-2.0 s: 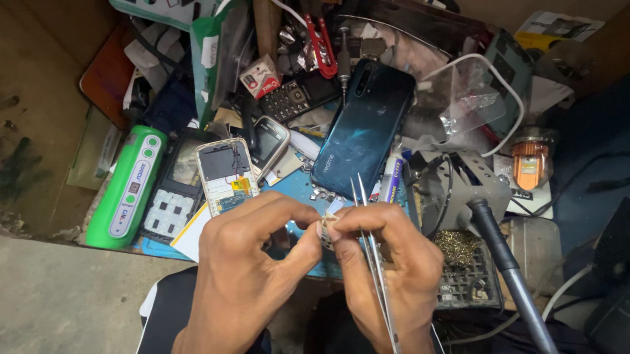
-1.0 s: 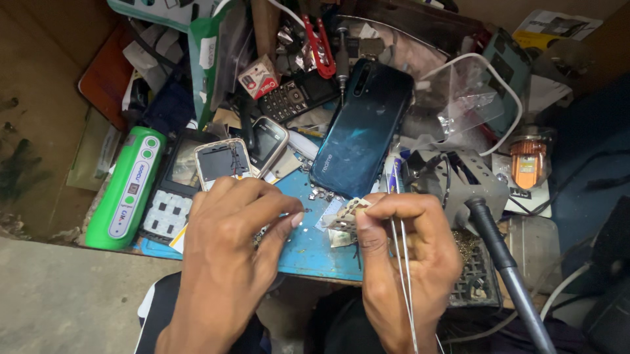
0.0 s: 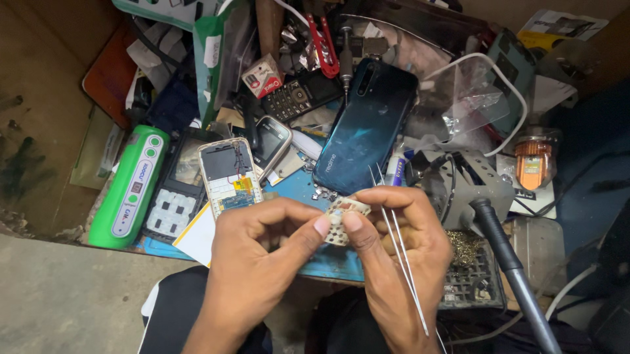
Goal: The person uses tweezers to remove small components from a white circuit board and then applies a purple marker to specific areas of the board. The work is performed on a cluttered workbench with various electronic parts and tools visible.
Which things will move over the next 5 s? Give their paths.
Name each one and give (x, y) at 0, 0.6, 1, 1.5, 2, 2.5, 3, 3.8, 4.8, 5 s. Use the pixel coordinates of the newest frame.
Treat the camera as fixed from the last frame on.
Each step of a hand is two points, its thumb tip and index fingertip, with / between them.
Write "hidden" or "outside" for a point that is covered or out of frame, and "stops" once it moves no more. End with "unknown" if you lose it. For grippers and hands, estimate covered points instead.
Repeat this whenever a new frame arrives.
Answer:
white perforated keypad board: (344, 219) (331, 205) (330, 202) (329, 194) (312, 176) (304, 174) (303, 173) (307, 171) (315, 178) (310, 175)
metal tweezers: (401, 248) (402, 253) (398, 247) (396, 248) (407, 262) (392, 255) (391, 255) (382, 256) (393, 254) (385, 259)
left hand: (323, 225)/(325, 224) (300, 207)/(313, 208) (327, 230)/(332, 220) (324, 211)/(331, 215) (306, 193)/(316, 201) (294, 186)/(308, 194) (285, 187)/(308, 194) (299, 197)/(314, 203) (309, 201)/(315, 210) (304, 198)/(312, 210)
right hand: (346, 215)/(361, 196) (352, 215)/(361, 187) (351, 214)/(360, 186) (356, 208)/(356, 182) (380, 211)/(390, 179) (352, 217)/(360, 204) (349, 219)/(355, 206) (343, 223)/(350, 207) (352, 223)/(361, 204) (342, 228)/(353, 212)

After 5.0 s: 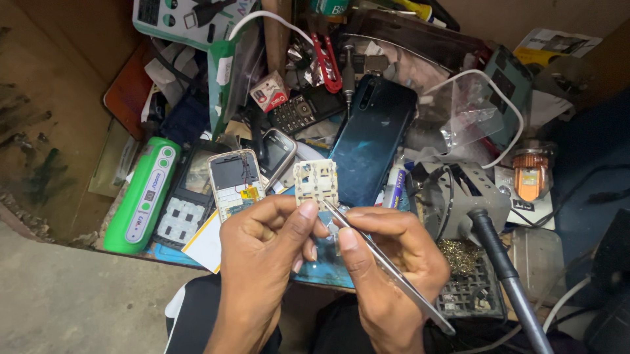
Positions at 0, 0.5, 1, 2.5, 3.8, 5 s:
metal tweezers: (388, 265) (383, 263) (382, 262) (379, 262) stops
left hand: (310, 207)/(318, 218) (304, 206)/(316, 217) (303, 204)/(315, 217) (300, 206)/(311, 219) (300, 207)/(308, 224) (296, 207)/(304, 224)
right hand: (346, 235)/(357, 220) (342, 237)/(350, 223) (339, 235)/(348, 225) stops

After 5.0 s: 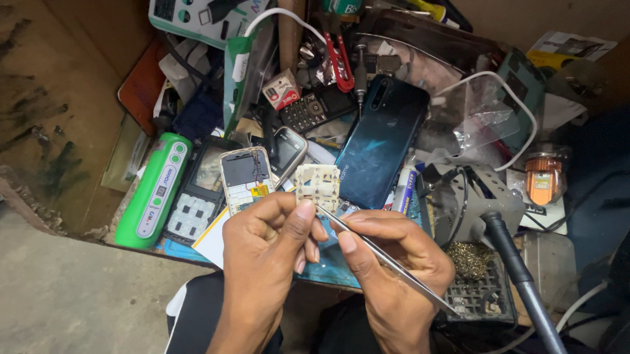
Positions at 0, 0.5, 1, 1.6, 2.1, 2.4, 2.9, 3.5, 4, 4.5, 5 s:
white perforated keypad board: (318, 188) (316, 184) (274, 169) (275, 171) (277, 172) (279, 172) (339, 197) (336, 207) (349, 205) (344, 210) (331, 203)
metal tweezers: (387, 259) (391, 260) (377, 269) (358, 265) (357, 267) (360, 268) (403, 264) (406, 270) (419, 270) (419, 270) (420, 265)
left hand: (307, 205)/(315, 223) (307, 205)/(317, 218) (272, 191)/(282, 199) (273, 192)/(284, 197) (274, 192)/(284, 200) (277, 194)/(287, 200) (326, 215)/(337, 225) (319, 213)/(323, 210) (323, 217)/(331, 220) (334, 228)/(333, 233) (320, 216)/(327, 230)
right hand: (347, 238)/(358, 226) (350, 236)/(358, 229) (329, 249)/(331, 239) (317, 246)/(322, 234) (318, 252)/(323, 232) (319, 250)/(323, 233) (356, 225)/(357, 210) (354, 230)/(354, 223) (368, 225)/(367, 220) (365, 225)/(365, 220) (378, 221)/(372, 210)

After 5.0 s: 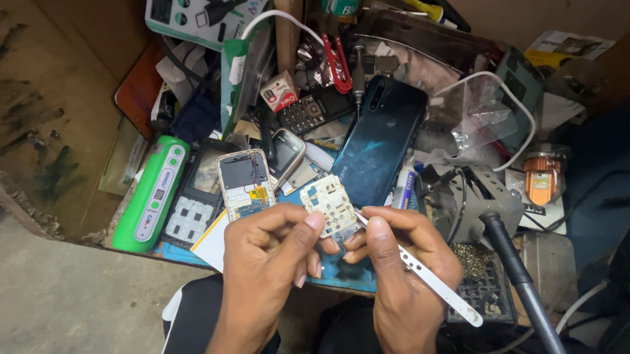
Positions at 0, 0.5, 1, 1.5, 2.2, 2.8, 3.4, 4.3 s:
white perforated keypad board: (329, 206) (336, 210) (344, 210) (342, 205) (327, 200) (348, 210) (333, 205) (334, 208)
metal tweezers: (417, 267) (417, 273) (426, 275) (422, 273) (414, 271) (404, 260) (395, 258) (395, 262)
left hand: (317, 218)/(325, 233) (311, 221)/(331, 237) (323, 230)/(339, 252) (328, 228)/(337, 233) (312, 217)/(318, 221) (328, 224)/(333, 213) (311, 217)/(318, 215) (315, 218)/(318, 215)
right hand: (376, 223)/(369, 212) (365, 229)/(360, 225) (376, 227)/(370, 226) (370, 228)/(363, 229) (371, 233)/(381, 223) (366, 236)/(379, 220) (354, 240)/(367, 225) (353, 244)/(366, 233)

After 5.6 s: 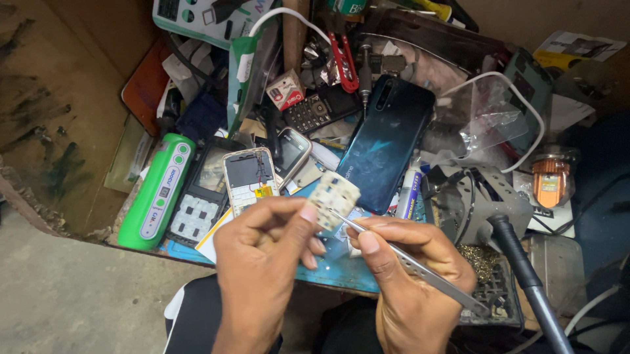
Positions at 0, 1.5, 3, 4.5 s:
white perforated keypad board: (332, 201) (299, 182) (348, 211) (310, 193)
metal tweezers: (407, 262) (359, 267) (405, 263) (408, 265)
left hand: (311, 212)/(314, 210) (279, 199)/(284, 196) (301, 212)/(324, 212) (293, 210)/(300, 217)
right hand: (366, 238)/(377, 231) (318, 256)/(323, 237) (365, 235)/(352, 240) (362, 237)/(369, 230)

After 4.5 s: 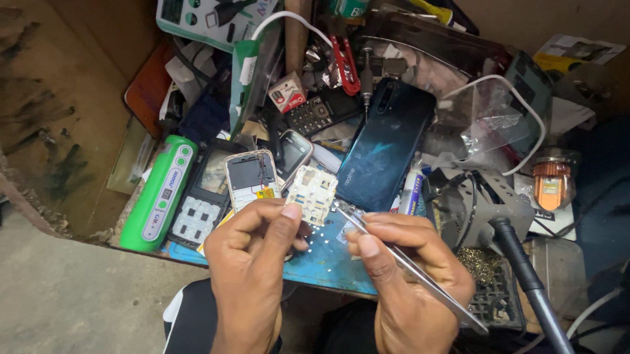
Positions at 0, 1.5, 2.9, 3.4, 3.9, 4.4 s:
white perforated keypad board: (311, 195) (322, 186) (325, 188) (300, 176) (290, 172) (292, 173)
metal tweezers: (409, 267) (398, 263) (398, 261) (401, 259) (372, 267) (363, 266)
left hand: (294, 212)/(301, 219) (310, 213)/(316, 216) (314, 217)/(322, 218) (294, 208)/(300, 209) (286, 204)/(292, 206) (288, 204)/(294, 206)
right hand: (363, 239)/(370, 232) (353, 249)/(366, 235) (353, 250)/(364, 236) (359, 247)/(368, 236) (330, 257)/(330, 237) (324, 256)/(326, 236)

